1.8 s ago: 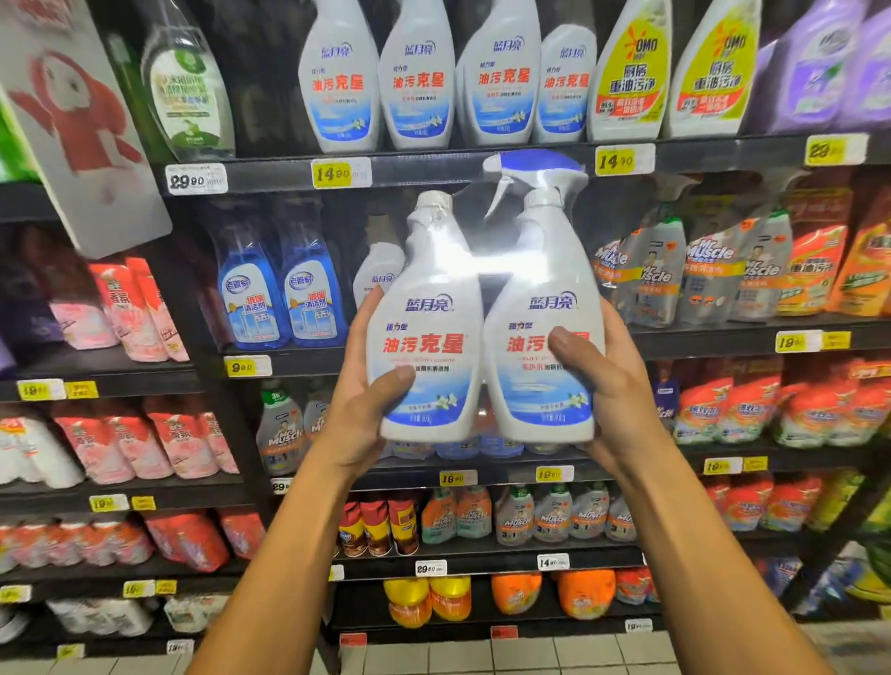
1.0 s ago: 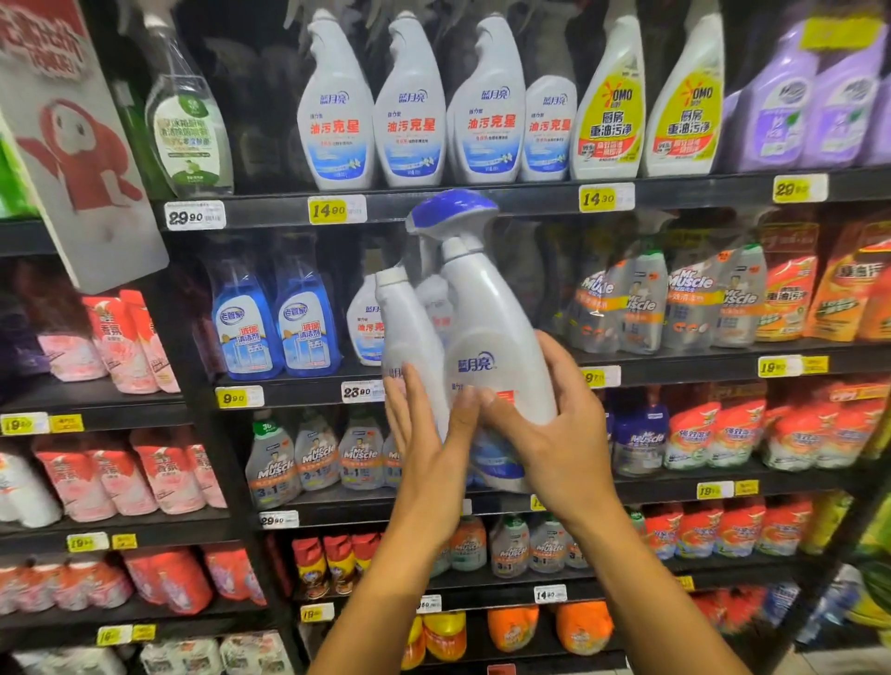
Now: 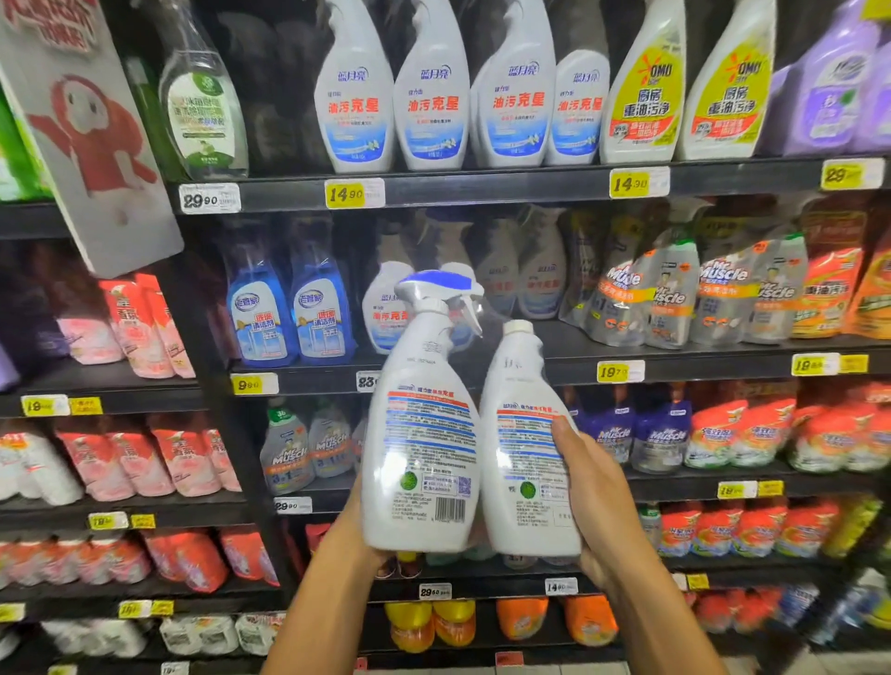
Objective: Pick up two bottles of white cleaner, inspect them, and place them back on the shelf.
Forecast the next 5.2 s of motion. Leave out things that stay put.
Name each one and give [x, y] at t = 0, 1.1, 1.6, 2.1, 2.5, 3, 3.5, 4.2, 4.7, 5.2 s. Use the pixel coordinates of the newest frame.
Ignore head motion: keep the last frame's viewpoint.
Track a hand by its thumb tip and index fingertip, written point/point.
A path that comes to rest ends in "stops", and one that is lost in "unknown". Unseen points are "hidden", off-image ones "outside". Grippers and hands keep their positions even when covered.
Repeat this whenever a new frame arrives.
shrink-wrapped twin pack of white cleaner bottles: [475, 431] [446, 423] [430, 411] [438, 408] [461, 394] [497, 390] [542, 401] [482, 390] [468, 408] [474, 400]
left hand: [397, 456]/[410, 475] [400, 367]/[442, 385] unknown
right hand: [553, 425]/[528, 434] [432, 508]/[475, 436] [377, 523]/[451, 425] [388, 504]/[466, 422] [465, 469]/[486, 412] [554, 395]/[518, 388] unknown

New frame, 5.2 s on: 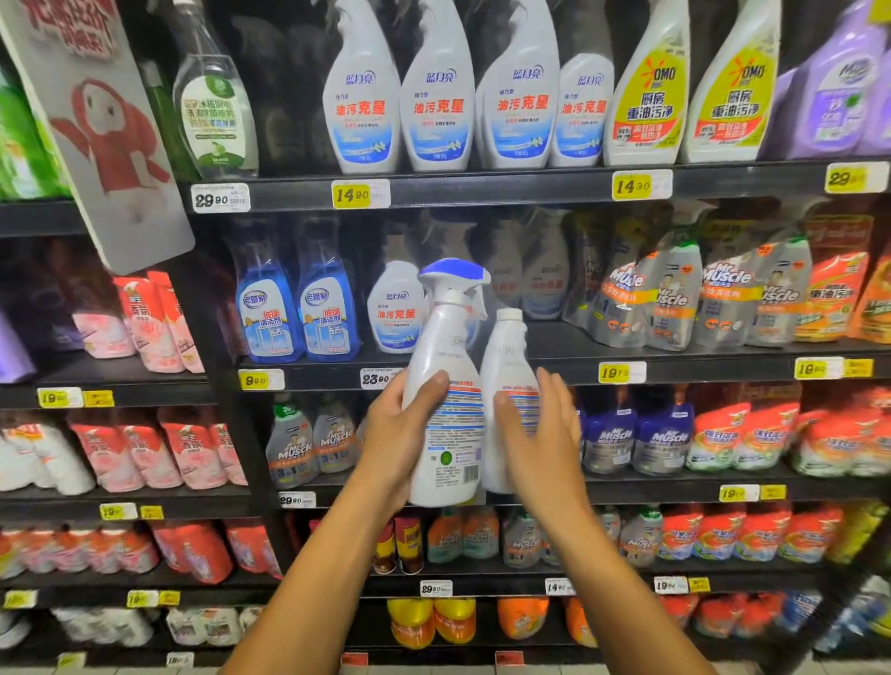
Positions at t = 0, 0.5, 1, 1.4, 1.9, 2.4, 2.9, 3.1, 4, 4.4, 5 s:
shrink-wrapped twin pack of white cleaner bottles: [475, 397] [511, 409] [511, 413] [504, 432] [505, 442] [487, 445] [452, 426] [439, 428] [372, 401] [403, 352] [477, 302]
left hand: [451, 381]/[450, 371] [498, 408]/[511, 376] [461, 421]/[452, 415] [452, 435]/[441, 415] [457, 459]/[440, 427] [442, 475]/[425, 434] [397, 468]/[386, 407] [378, 461]/[371, 402] [308, 409]/[309, 373] [314, 324]/[327, 305] [392, 278]/[409, 265]
right hand: [499, 395]/[526, 371] [542, 406]/[504, 404] [553, 442]/[551, 467] [592, 409]/[548, 422] [571, 429]/[554, 438] [552, 437]/[542, 437] [494, 464]/[496, 418] [474, 462]/[480, 412] [436, 381]/[438, 382] [473, 315]/[489, 285] [539, 264]/[526, 285]

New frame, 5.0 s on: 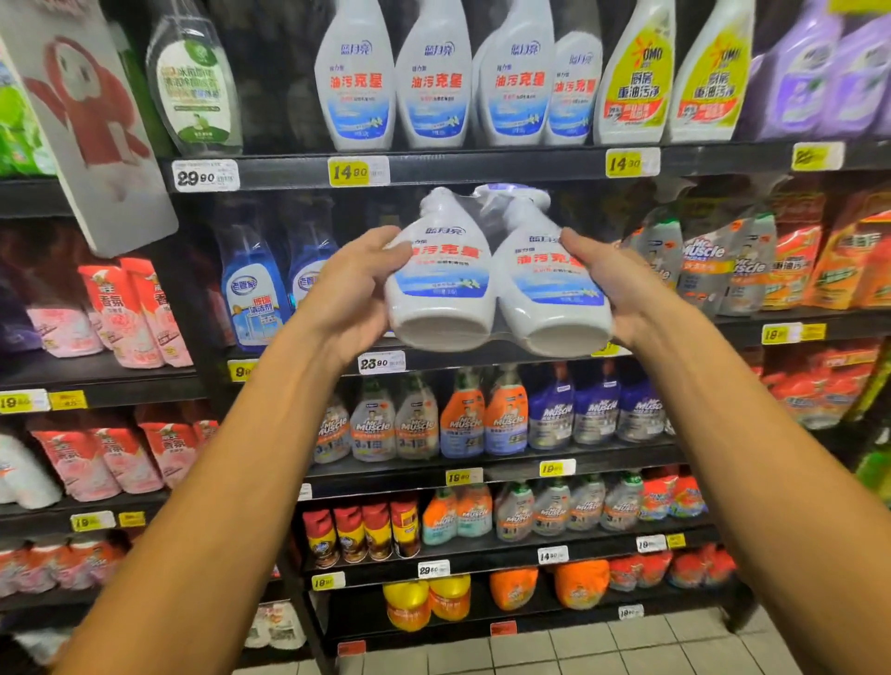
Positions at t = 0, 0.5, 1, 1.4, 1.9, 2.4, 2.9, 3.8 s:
shrink-wrapped twin pack of white cleaner bottles: [496, 276] [558, 294] [572, 313] [590, 324] [562, 295] [540, 269] stops
left hand: [418, 251]/[432, 239] [563, 301]/[546, 233] [560, 332]/[544, 286] [562, 345]/[545, 305] [522, 318]/[512, 284] [506, 288]/[489, 250] stops
right hand: [552, 237]/[537, 259] [558, 299]/[537, 306] [614, 297]/[608, 300] [636, 295]/[634, 296] [597, 284]/[603, 269] [575, 269]/[580, 250] [572, 277]/[586, 255] [569, 287]/[579, 251]

